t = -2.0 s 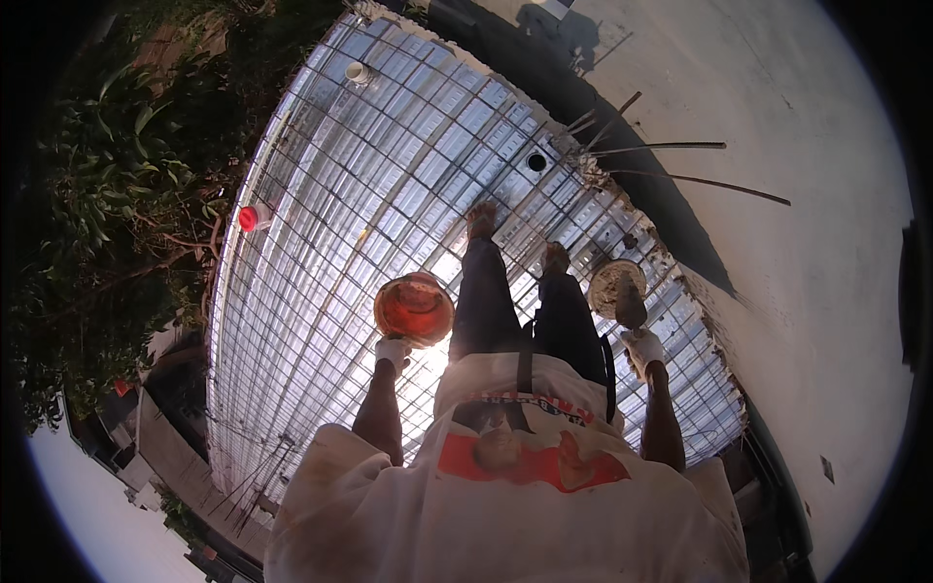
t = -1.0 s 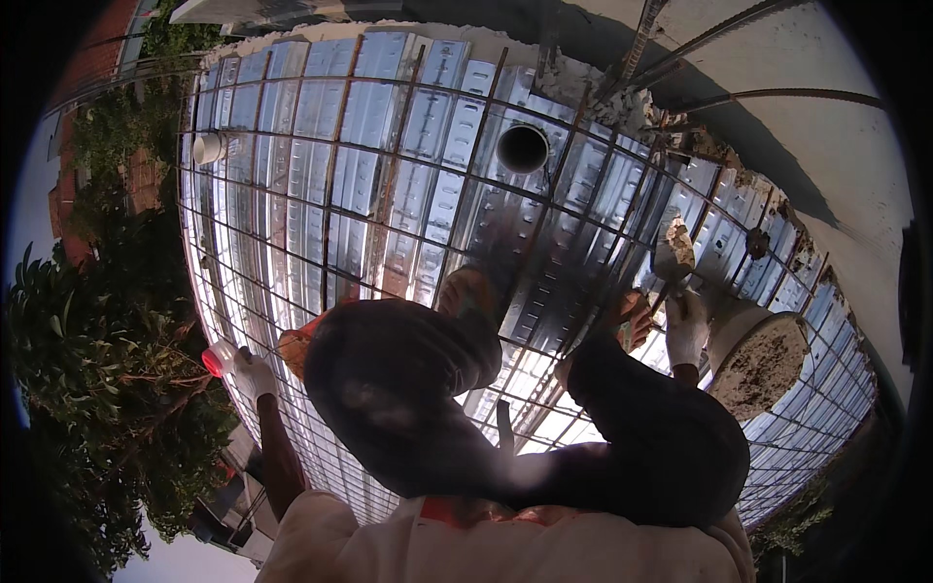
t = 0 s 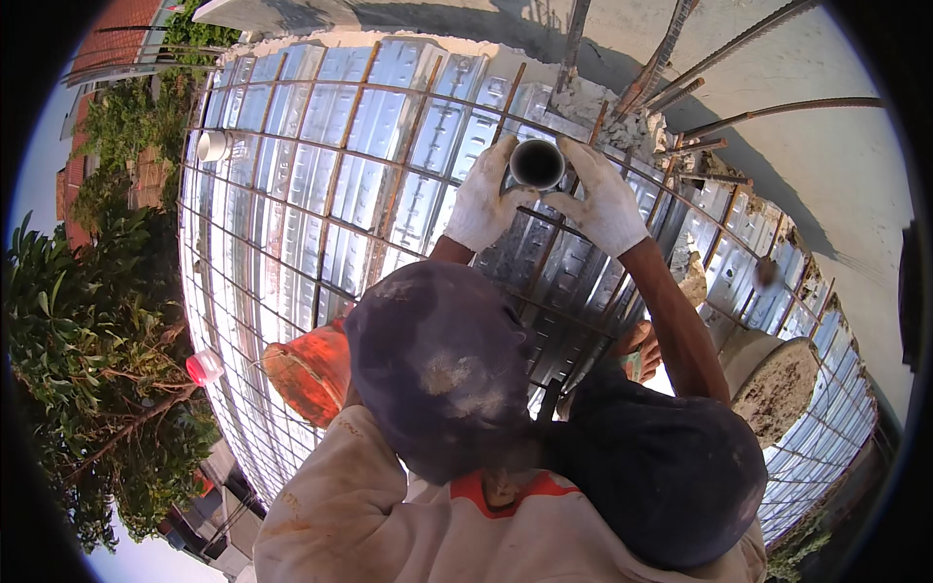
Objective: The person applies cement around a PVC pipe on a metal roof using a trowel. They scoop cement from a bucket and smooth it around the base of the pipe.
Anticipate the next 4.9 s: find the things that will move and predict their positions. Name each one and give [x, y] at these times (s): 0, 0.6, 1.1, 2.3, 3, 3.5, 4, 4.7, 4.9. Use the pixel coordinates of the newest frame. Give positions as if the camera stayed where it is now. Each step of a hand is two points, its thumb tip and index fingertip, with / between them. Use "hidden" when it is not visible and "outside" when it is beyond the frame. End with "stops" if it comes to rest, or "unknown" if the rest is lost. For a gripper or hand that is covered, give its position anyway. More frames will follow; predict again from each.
wooden-handled trowel: [691, 281] [691, 281] [691, 281] [689, 288] [692, 298] [778, 408] [776, 453] hidden hidden
left hand: [534, 191]/[510, 138] [536, 180]/[516, 128] [543, 179]/[516, 125] [538, 190]/[515, 142] [510, 186]/[499, 139] [483, 147]/[477, 119] [470, 166]/[470, 148] [484, 152]/[463, 126] [485, 152]/[466, 126]
right hand: [553, 194]/[564, 142] [549, 182]/[556, 139] [632, 226]/[646, 196] [686, 327]/[698, 318] [669, 353]/[677, 358] [758, 459]/[763, 463] [752, 494]/[755, 502] [728, 442]/[724, 452] [729, 436]/[724, 446]

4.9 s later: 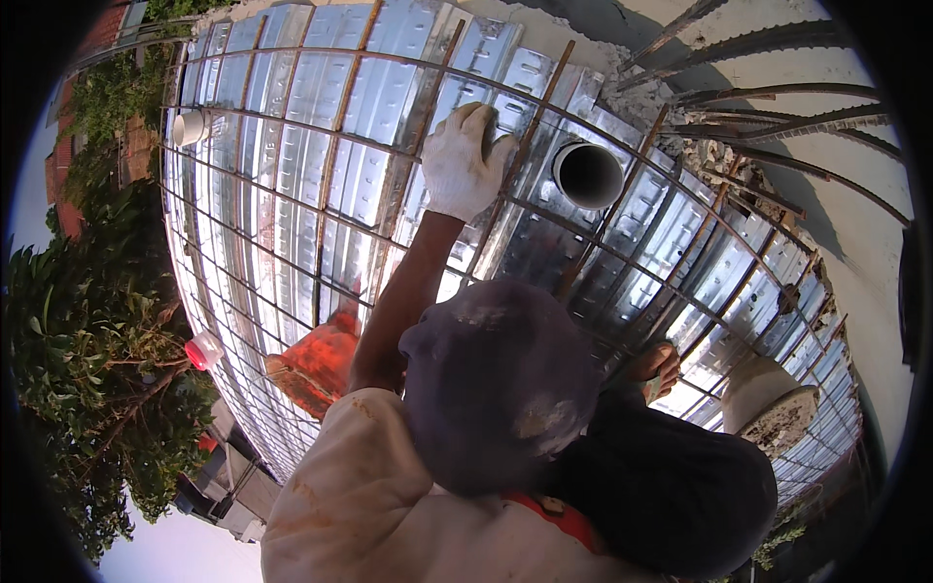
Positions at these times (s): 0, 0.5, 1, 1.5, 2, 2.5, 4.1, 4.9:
wooden-handled trowel: hidden hidden [757, 466] [749, 467] [742, 464] [735, 456] [572, 271] [574, 259]
left hand: [509, 142]/[487, 108] [495, 140]/[481, 110] [473, 128]/[448, 104] [476, 129]/[461, 107] [478, 135]/[460, 108] [487, 137]/[471, 105] [587, 140]/[565, 115] [584, 139]/[562, 114]
right hand: [724, 447]/[718, 455] [720, 451]/[713, 459] [729, 495]/[729, 501] [730, 496]/[727, 498] [737, 457]/[730, 463] [738, 446]/[730, 441] [636, 289]/[633, 307] [625, 276]/[622, 296]

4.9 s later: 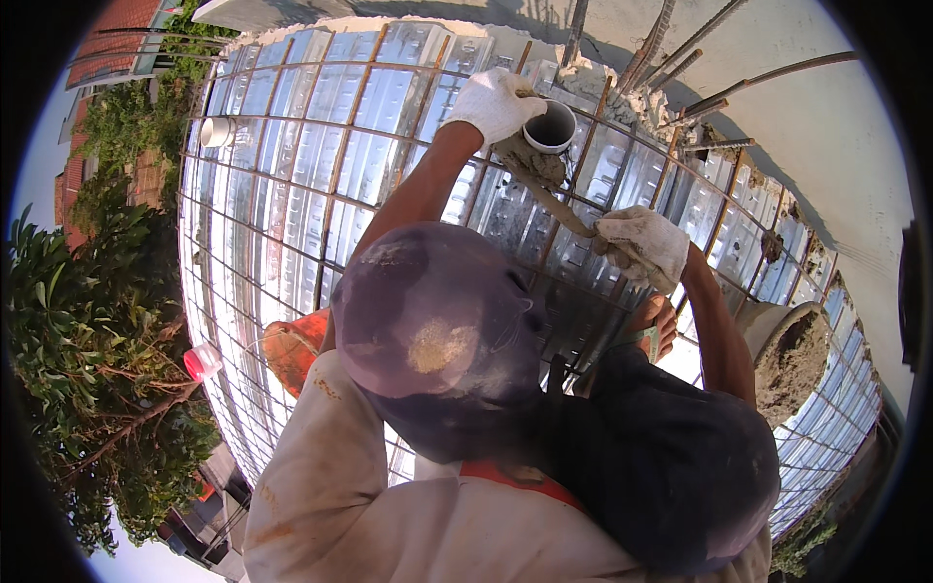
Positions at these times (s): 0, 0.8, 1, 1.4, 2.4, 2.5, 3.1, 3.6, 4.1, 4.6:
wooden-handled trowel: [548, 197] [586, 223] [651, 251] [798, 410] [761, 385] [760, 384] [774, 326] [617, 165] [606, 178] [620, 202]
left hand: [545, 108]/[529, 98] [547, 105]/[529, 98] [524, 106]/[510, 105] [524, 105]/[512, 103] [524, 104]/[511, 101] [524, 105]/[512, 103] [522, 104]/[509, 102] [538, 110]/[523, 106] stops
right hand: [599, 217]/[602, 242] [632, 259]/[628, 278] [672, 325]/[666, 323] [778, 452]/[777, 460] [759, 397]/[750, 403] [760, 399]/[752, 402] [750, 380]/[741, 366] [612, 229]/[622, 223] [617, 212]/[602, 237] [640, 240]/[621, 263]

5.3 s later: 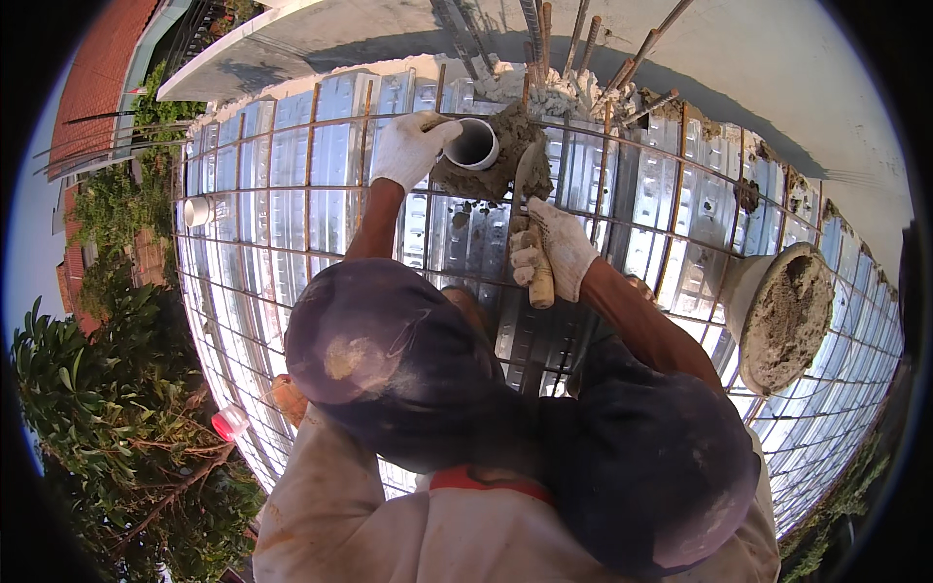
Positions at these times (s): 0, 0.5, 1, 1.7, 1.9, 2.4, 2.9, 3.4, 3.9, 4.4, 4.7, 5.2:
wooden-handled trowel: [528, 178] [533, 186] [523, 192] [530, 164] [514, 181] [535, 217] [548, 204] [493, 193] [709, 243] [808, 339] [810, 365] [768, 364]
left hand: [456, 126]/[446, 124] [457, 128]/[447, 126] [456, 128]/[446, 124] [458, 129]/[448, 125] [458, 128]/[449, 125] [459, 128]/[449, 127] [464, 127]/[452, 122] [464, 128]/[454, 124] [445, 125]/[439, 130] [399, 171]/[390, 158] [373, 170]/[357, 150] [367, 166]/[354, 157]
right hand: [529, 202]/[517, 224] [554, 210]/[540, 228] [537, 217]/[527, 236] [539, 206]/[539, 233] [516, 222]/[517, 251] [553, 255]/[574, 262] [573, 240]/[595, 242] [512, 234]/[535, 234] [703, 318]/[709, 312] [800, 389]/[803, 398] [800, 409]/[804, 414] [789, 385]/[791, 381]

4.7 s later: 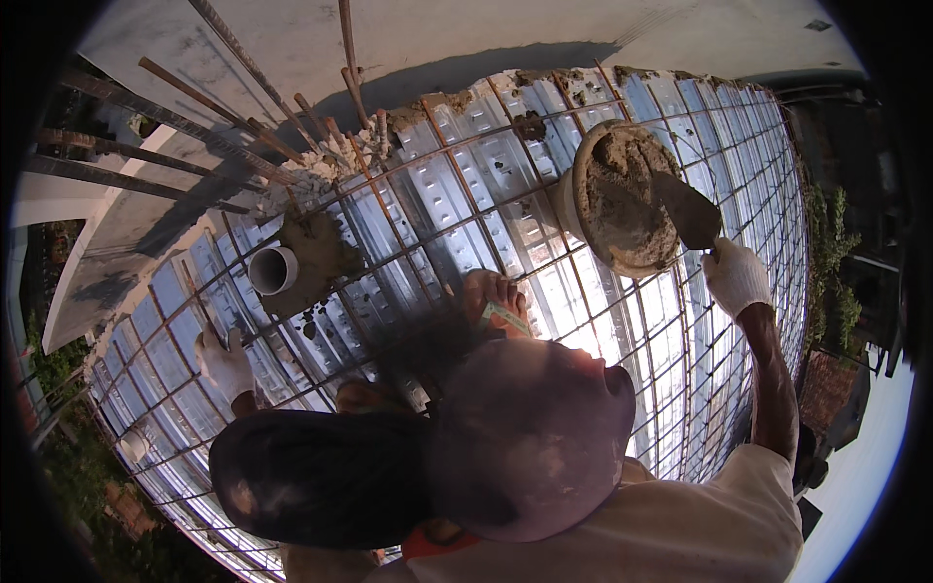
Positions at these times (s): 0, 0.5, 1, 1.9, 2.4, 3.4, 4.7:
wooden-handled trowel: [690, 213] [649, 244] [659, 177] [626, 226] [620, 227] [316, 199] [366, 238]
right hand: [709, 252]/[718, 252] [681, 245]/[683, 239] [698, 230]/[702, 227] [650, 241]/[656, 256] [638, 239]/[640, 253] [374, 218]/[380, 211] [397, 245]/[421, 246]

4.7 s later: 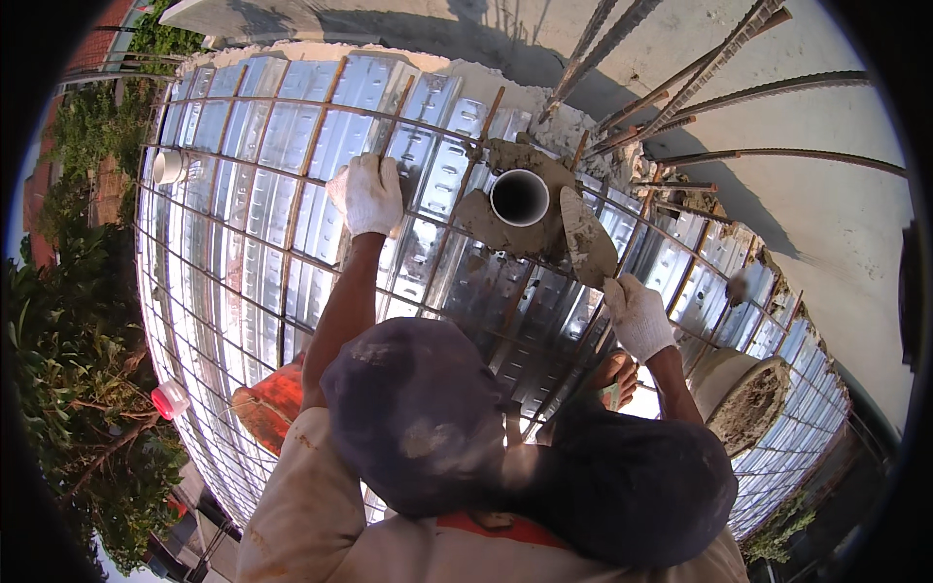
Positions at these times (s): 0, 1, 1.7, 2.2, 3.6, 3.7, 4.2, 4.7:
wooden-handled trowel: [588, 240] [600, 208] [771, 415] [760, 434] [710, 452] [702, 450] [726, 441] [545, 299]
left hand: [390, 159]/[383, 168] [400, 157]/[389, 167] [376, 163]/[365, 157] [378, 164]/[368, 153] [376, 167]/[366, 157] [372, 165]/[362, 157] [372, 167]/[361, 161] [394, 169]/[382, 161]
right hand: [608, 276]/[616, 292] [615, 224]/[628, 245] [749, 469]/[756, 469] [745, 485]/[752, 478] [703, 493]/[699, 495] [694, 489]/[688, 488] [704, 471]/[699, 467] [568, 369]/[571, 361]

